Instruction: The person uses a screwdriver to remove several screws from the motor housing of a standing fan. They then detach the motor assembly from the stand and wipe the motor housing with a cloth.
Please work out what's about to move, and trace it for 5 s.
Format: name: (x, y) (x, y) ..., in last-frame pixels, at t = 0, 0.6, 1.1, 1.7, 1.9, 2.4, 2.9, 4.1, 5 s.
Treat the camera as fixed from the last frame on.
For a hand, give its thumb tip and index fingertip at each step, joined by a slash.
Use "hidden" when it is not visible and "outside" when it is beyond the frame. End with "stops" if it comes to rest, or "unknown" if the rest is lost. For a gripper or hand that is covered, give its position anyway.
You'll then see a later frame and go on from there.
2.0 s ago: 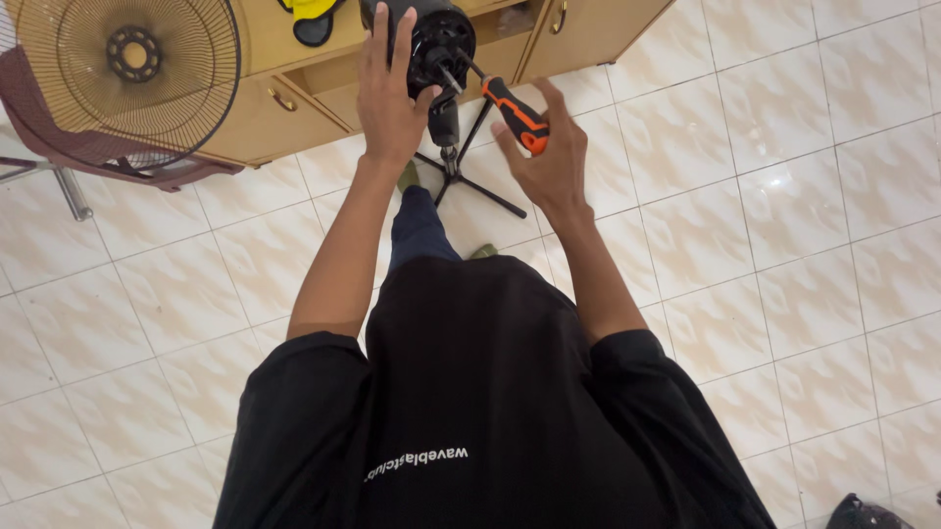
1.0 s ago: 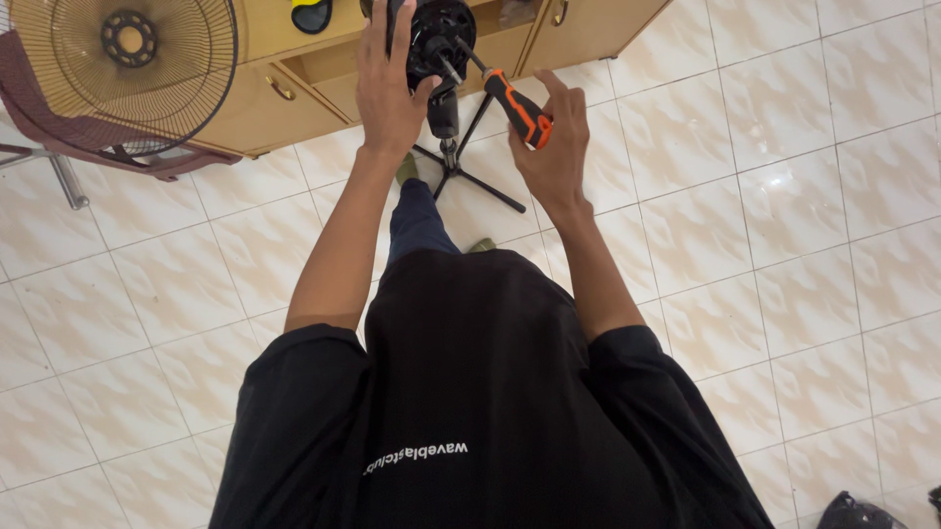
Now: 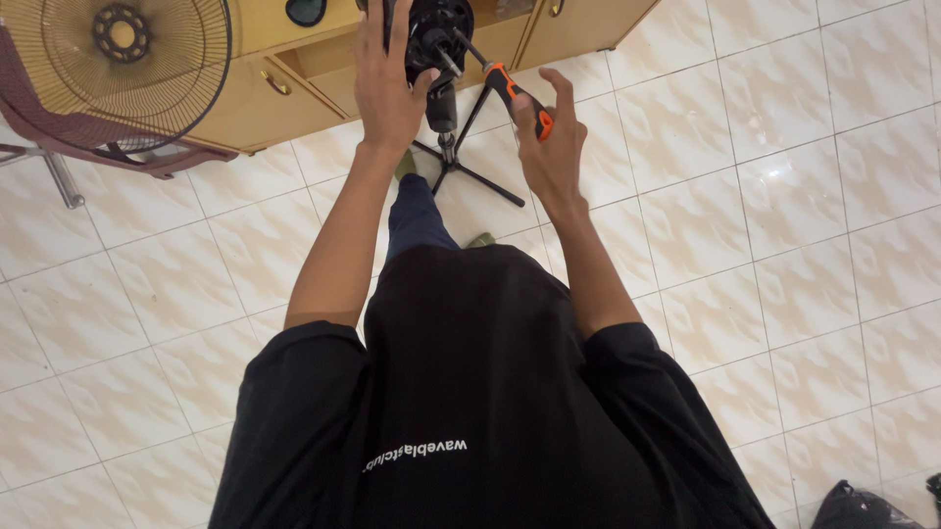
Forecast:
orange and black screwdriver: (510, 93) (508, 93) (503, 93) (508, 99) (509, 99) (517, 102) (538, 113) (492, 103) (466, 83)
black fan motor on its stand: (426, 21) (425, 24) (422, 26) (425, 28) (428, 29) (437, 37) (457, 41) outside outside
left hand: (444, 70)/outside (435, 73)/outside (432, 73)/(397, 0) (435, 74)/(399, 5) (442, 71)/(404, 5) (443, 76)/(413, 14) (460, 84)/(434, 16) (437, 62)/outside (420, 57)/outside
right hand: (516, 104)/(537, 75) (517, 101)/(530, 79) (519, 99)/(531, 82) (504, 119)/(539, 77) (504, 116)/(529, 89) (526, 112)/(538, 95) (540, 129)/(557, 111) (489, 123)/(525, 107) (457, 96)/(501, 74)

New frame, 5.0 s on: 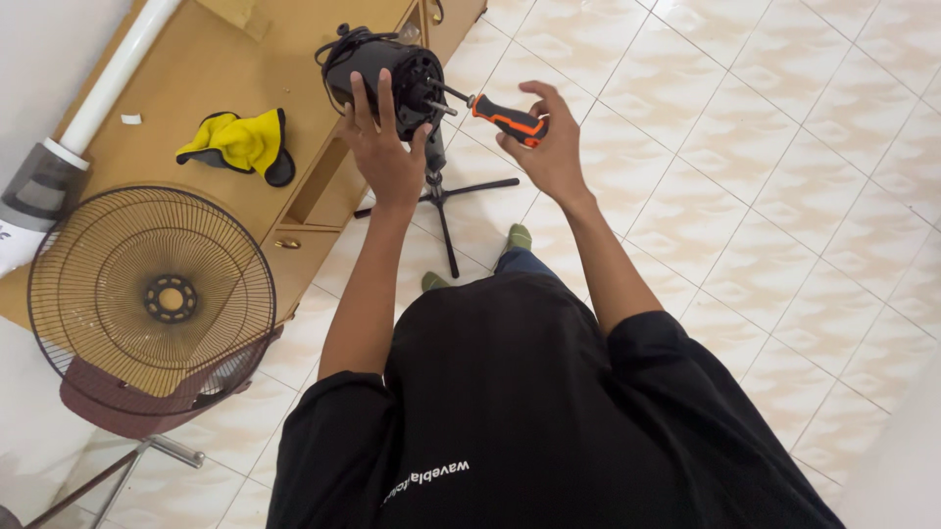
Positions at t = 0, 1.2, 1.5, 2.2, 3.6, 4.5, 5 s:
orange and black screwdriver: (497, 113) (507, 91) (505, 88) (526, 88) (540, 108) (533, 88) (529, 99)
black fan motor on its stand: (388, 82) (400, 80) (399, 78) (420, 85) (430, 98) (413, 89) (411, 85)
left hand: (428, 127)/(386, 73) (434, 117)/(387, 76) (438, 110)/(384, 76) (452, 110)/(400, 84) (452, 135)/(413, 96) (447, 129)/(408, 88) (448, 126)/(404, 84)
right hand: (497, 128)/(520, 84) (516, 99)/(517, 79) (521, 88)/(515, 60) (534, 97)/(534, 77) (544, 122)/(550, 96) (545, 98)/(549, 69) (534, 117)/(538, 85)

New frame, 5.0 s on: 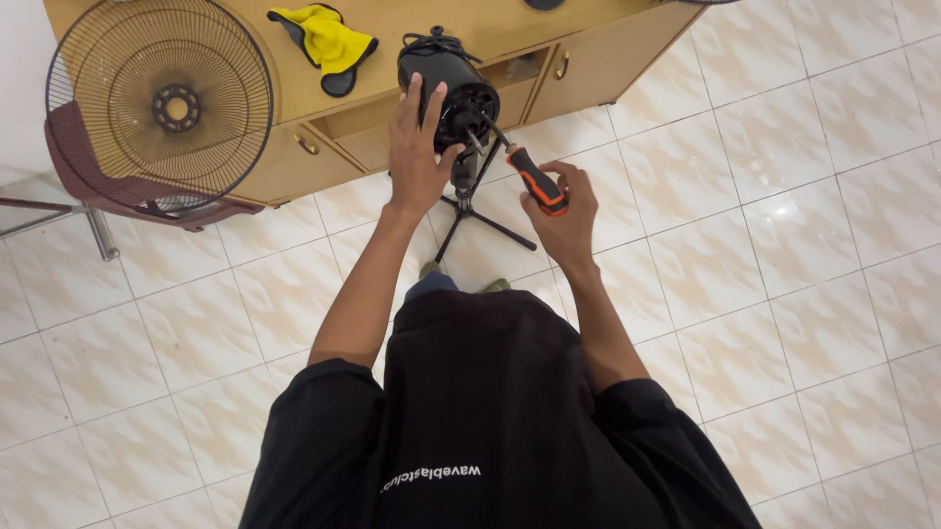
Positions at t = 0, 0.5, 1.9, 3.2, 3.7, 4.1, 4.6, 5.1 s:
orange and black screwdriver: (529, 172) (527, 171) (530, 179) (466, 148) (477, 137) (509, 166) stops
black fan motor on its stand: (450, 91) (448, 91) (453, 93) (426, 49) (423, 38) (439, 69) (443, 79) (442, 79)
left hand: (461, 146)/(441, 84) (459, 146)/(439, 86) (469, 146)/(444, 89) (433, 109)/(418, 40) (438, 97)/(415, 28) (453, 125)/(433, 64) stops
right hand: (524, 189)/(543, 167) (533, 182)/(547, 163) (526, 199)/(546, 174) (457, 158)/(483, 150) (476, 146)/(483, 143) (510, 175)/(518, 171) stops

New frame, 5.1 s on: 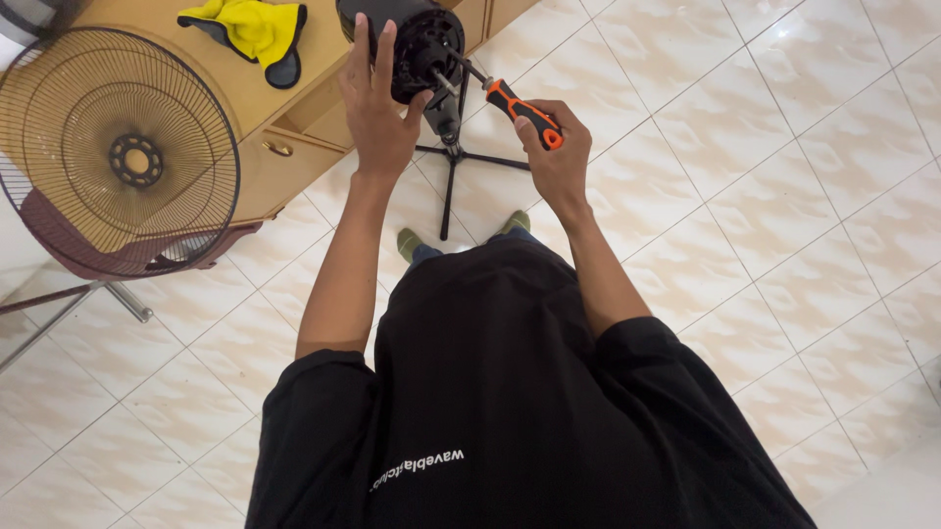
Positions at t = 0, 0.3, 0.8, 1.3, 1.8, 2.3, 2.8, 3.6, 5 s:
orange and black screwdriver: (515, 107) (514, 106) (513, 103) (512, 103) (502, 115) (504, 109) (510, 111) (553, 111) (523, 115)
left hand: (437, 87)/(388, 27) (436, 87)/(388, 27) (428, 91)/(387, 26) (431, 91)/(387, 26) (433, 87)/(388, 28) (434, 86)/(384, 27) (434, 95)/(390, 31) (458, 76)/(456, 66) (440, 83)/(445, 62)
right hand: (520, 120)/(524, 111) (518, 117)/(524, 109) (531, 110)/(519, 115) (512, 127)/(524, 98) (494, 129)/(521, 98) (526, 116)/(518, 114) (517, 120)/(519, 112) (565, 121)/(561, 113) (526, 133)/(535, 109)

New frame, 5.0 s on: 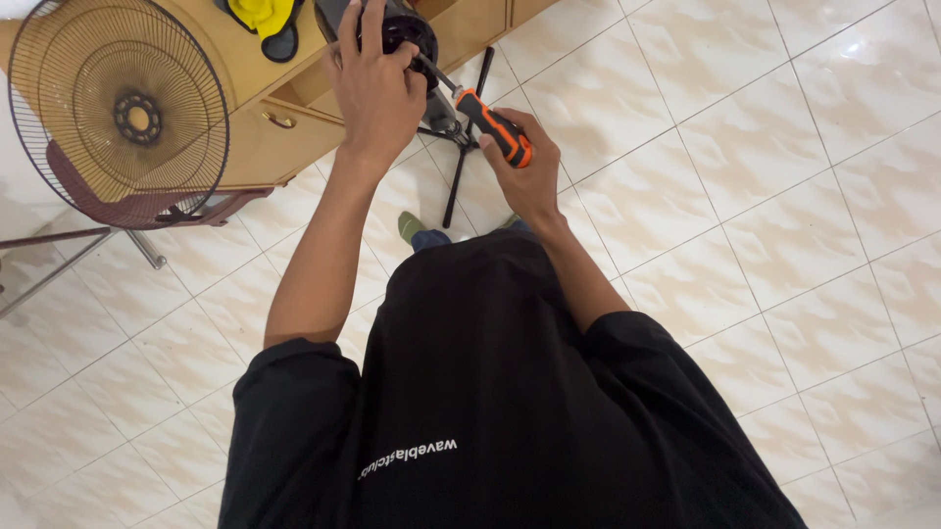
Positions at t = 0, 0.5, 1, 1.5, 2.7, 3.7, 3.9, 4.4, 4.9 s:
orange and black screwdriver: (484, 119) (481, 119) (492, 129) (505, 130) (441, 12) outside outside (496, 22) (502, 72)
left hand: (406, 78)/(412, 57) (410, 71)/(412, 58) (420, 76)/(418, 65) (408, 54)/(397, 39) outside outside outside (343, 91)/(292, 38) (378, 36)/outside
right hand: (484, 139)/(498, 114) (478, 139)/(490, 115) (495, 147)/(501, 125) (513, 148)/(515, 124) (441, 33)/(466, 21) (444, 14)/(473, 8) outside (512, 37)/(517, 19) (511, 85)/(510, 61)

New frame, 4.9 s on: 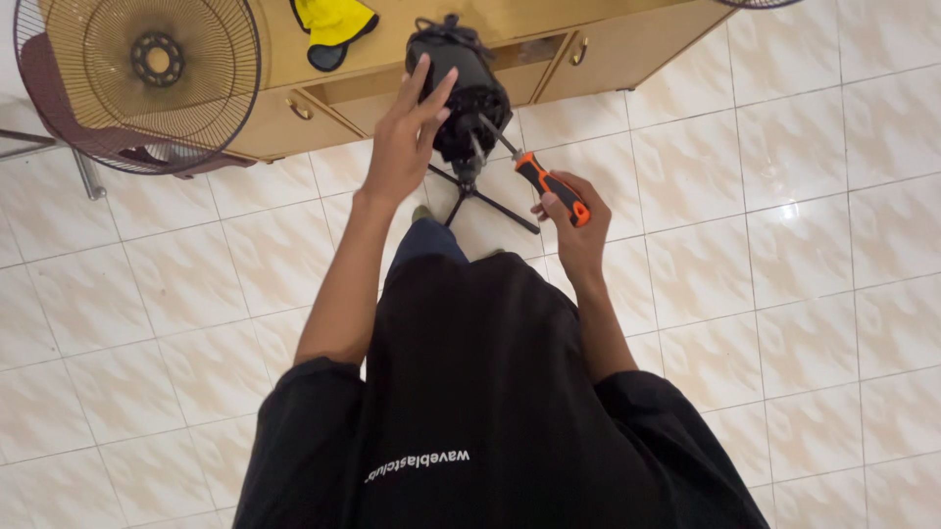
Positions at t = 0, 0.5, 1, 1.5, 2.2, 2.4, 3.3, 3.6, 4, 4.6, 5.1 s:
orange and black screwdriver: (543, 181) (512, 171) (489, 171) (485, 185) (477, 173) (466, 183) (474, 186) (445, 193) (448, 194) (453, 193) (440, 199)
black fan motor on its stand: (459, 91) (468, 73) (466, 86) (465, 93) (463, 74) (459, 68) (458, 75) (456, 78) (455, 77) (453, 80) (444, 78)
left hand: (447, 112)/(454, 73) (448, 54)/(442, 53) (448, 71)/(437, 76) (439, 116)/(434, 74) (453, 116)/(451, 48) (455, 122)/(451, 46) (459, 121)/(450, 58) (458, 123)/(446, 61) (454, 125)/(442, 62) (451, 125)/(439, 60) (446, 125)/(432, 63)
right hand: (547, 195)/(552, 174) (510, 188)/(524, 165) (488, 187)/(501, 170) (479, 199)/(498, 179) (478, 198)/(475, 173) (453, 206)/(472, 172) (469, 205)/(495, 191) (437, 209)/(448, 196) (441, 207)/(464, 187) (447, 203)/(481, 173) (433, 214)/(452, 184)

